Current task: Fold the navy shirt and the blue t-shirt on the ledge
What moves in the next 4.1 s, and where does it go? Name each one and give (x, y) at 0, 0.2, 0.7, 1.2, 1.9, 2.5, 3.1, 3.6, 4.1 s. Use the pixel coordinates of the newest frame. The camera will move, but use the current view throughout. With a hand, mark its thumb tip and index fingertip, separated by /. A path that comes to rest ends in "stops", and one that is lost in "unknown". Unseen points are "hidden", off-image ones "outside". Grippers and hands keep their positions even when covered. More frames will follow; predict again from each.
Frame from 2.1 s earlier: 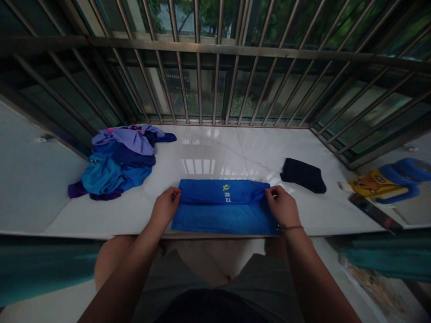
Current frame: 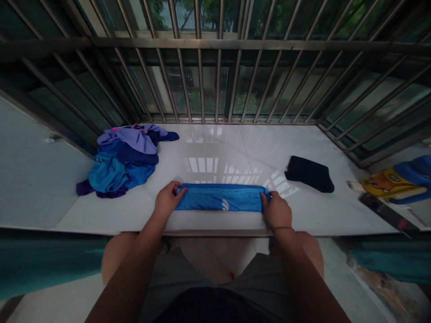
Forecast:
blue t-shirt: (223, 197) (232, 198) (219, 196) (215, 197) (216, 199) (216, 199) (216, 198) (219, 191) (220, 197)
left hand: (185, 188)/(181, 187) (186, 189)/(182, 189) (184, 188)/(181, 195) (184, 188)/(181, 196) (183, 187)/(180, 196) (195, 198)/(192, 204) (197, 191)/(192, 197) (207, 179)/(203, 185) (201, 198)/(196, 198)
right hand: (263, 193)/(268, 194) (274, 190)/(278, 191) (227, 177)/(223, 172) (192, 211)/(188, 202) (233, 202)/(229, 199) (235, 208)/(230, 203) (230, 208)/(231, 194) (236, 200)/(233, 182) (245, 203)/(241, 187)

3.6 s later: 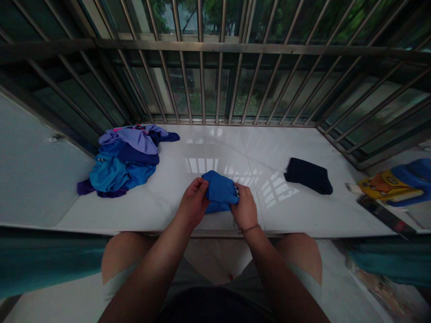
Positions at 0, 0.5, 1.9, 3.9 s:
blue t-shirt: (220, 192) (220, 198) (223, 202) (199, 243)
left hand: (208, 180)/(204, 185) (201, 198)/(196, 199) (189, 193)/(194, 194) (199, 237)/(197, 230)
right hand: (235, 201)/(233, 183) (245, 204)/(241, 189) (208, 216)/(203, 213) (212, 232)/(207, 227)

